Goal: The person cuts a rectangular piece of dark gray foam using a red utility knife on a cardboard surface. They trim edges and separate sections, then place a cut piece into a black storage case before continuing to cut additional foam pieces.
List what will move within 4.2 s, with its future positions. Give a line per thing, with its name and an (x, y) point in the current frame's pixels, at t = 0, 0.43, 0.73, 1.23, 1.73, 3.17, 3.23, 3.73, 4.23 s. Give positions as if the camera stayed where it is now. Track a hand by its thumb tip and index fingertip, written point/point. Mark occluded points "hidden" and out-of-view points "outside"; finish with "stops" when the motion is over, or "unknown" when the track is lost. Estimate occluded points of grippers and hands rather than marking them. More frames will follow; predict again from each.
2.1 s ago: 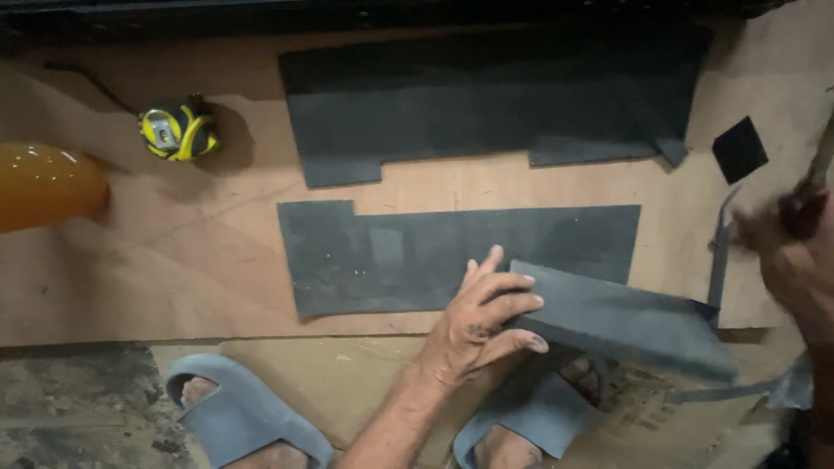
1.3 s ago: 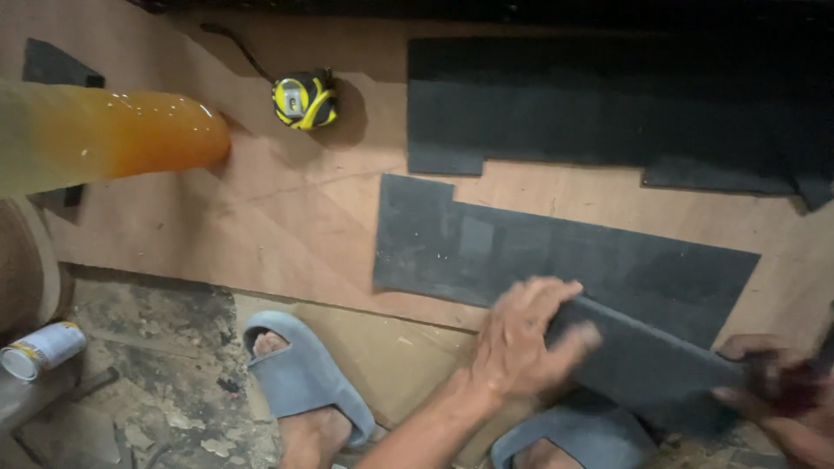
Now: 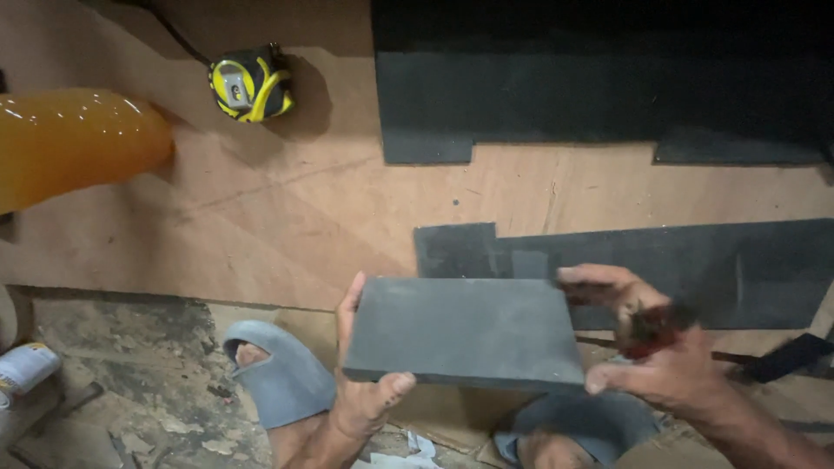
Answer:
red utility knife: (658, 326) (628, 289) (604, 270) (593, 257) (587, 256) (500, 253) (496, 250) (489, 247) (573, 250)
thick gray foam block: (463, 332) (418, 297) (401, 280) (393, 263) (393, 259) (387, 280) (387, 279) (391, 278) (398, 287)
left hand: (409, 375)/(361, 277) (381, 359)/(332, 277) (362, 343)/(318, 274) (358, 330)/(316, 267) (355, 324)/(314, 264) (369, 312)/(318, 258) (369, 311)/(317, 257) (368, 308)/(319, 258) (364, 307)/(323, 261)
right hand: (585, 384)/(569, 280) (537, 349)/(563, 303) (517, 329)/(556, 308) (508, 316)/(545, 300) (507, 312)/(539, 296) (544, 279)/(544, 239) (537, 278)/(543, 243) (550, 252)/(550, 246) (631, 274)/(633, 249)

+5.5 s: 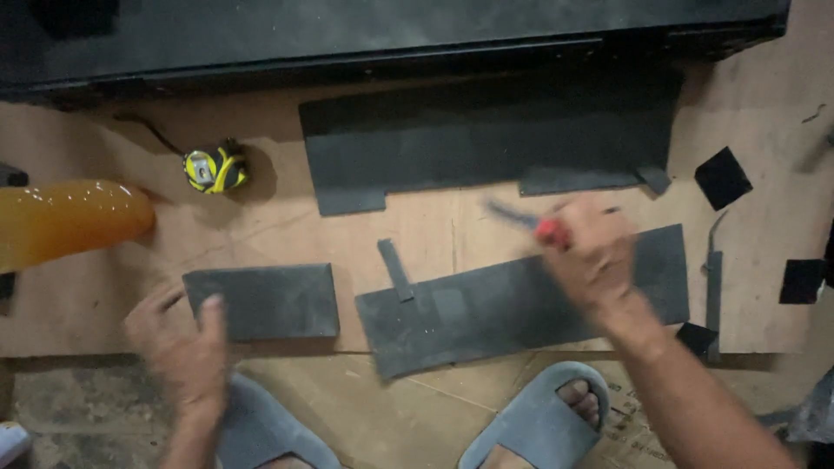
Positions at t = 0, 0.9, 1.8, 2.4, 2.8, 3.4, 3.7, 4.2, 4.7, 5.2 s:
red utility knife: (537, 227) (717, 173) (723, 221) (640, 221) (574, 221) (571, 214) (576, 215) (593, 218) (624, 222) (660, 223)
wide notched dark foam sheet: (489, 137) (496, 181) (512, 205) (483, 160) stops
left hand: (215, 302)/(189, 288) (367, 270)/(358, 247) (373, 278)/(361, 245) (342, 175)/(293, 123) (513, 226)/(512, 161) (521, 227)/(508, 161) stops
right hand: (539, 212)/(557, 231) (646, 206)/(676, 205) (632, 232)/(654, 241) (627, 251)/(628, 226) (609, 236)/(587, 200) (603, 232)/(586, 197) (610, 229)/(593, 198) (628, 238)/(612, 202) (665, 237)/(645, 207) (707, 236)/(687, 214)

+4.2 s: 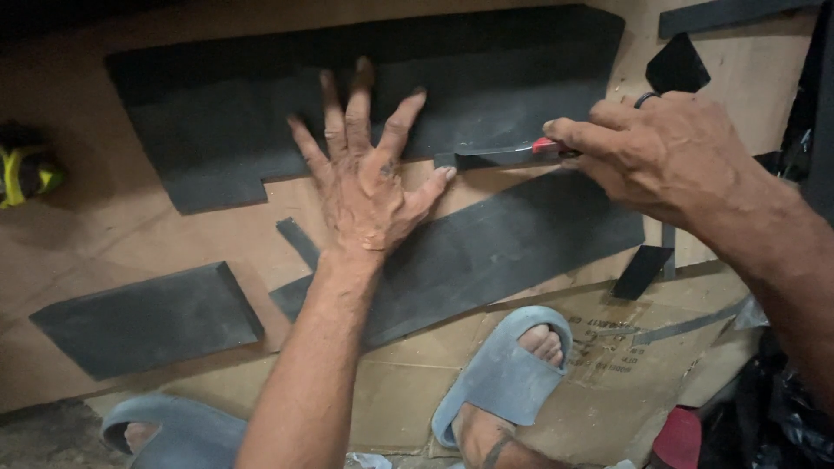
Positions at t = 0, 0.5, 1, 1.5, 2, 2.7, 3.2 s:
red utility knife: (537, 147) (572, 145) (613, 140) (700, 129) (582, 150) (339, 161) (338, 156)
wide notched dark foam sheet: (371, 102) (371, 102) (371, 102) (371, 102) (432, 60) (419, 74) (419, 74)
long narrow foam strip: hidden hidden (515, 154) (515, 154) (536, 165) (569, 147) (569, 147)
left hand: (452, 176)/(421, 92) (455, 177)/(421, 94) (455, 176)/(419, 95) (456, 177)/(418, 92) (461, 167)/(379, 58) (284, 191)/(231, 114) (295, 194)/(234, 110)
right hand: (578, 165)/(556, 122) (619, 156)/(595, 123) (665, 147)/(642, 124) (727, 147)/(719, 106) (599, 166)/(596, 153) (400, 145)/(344, 143) (399, 152)/(339, 138)

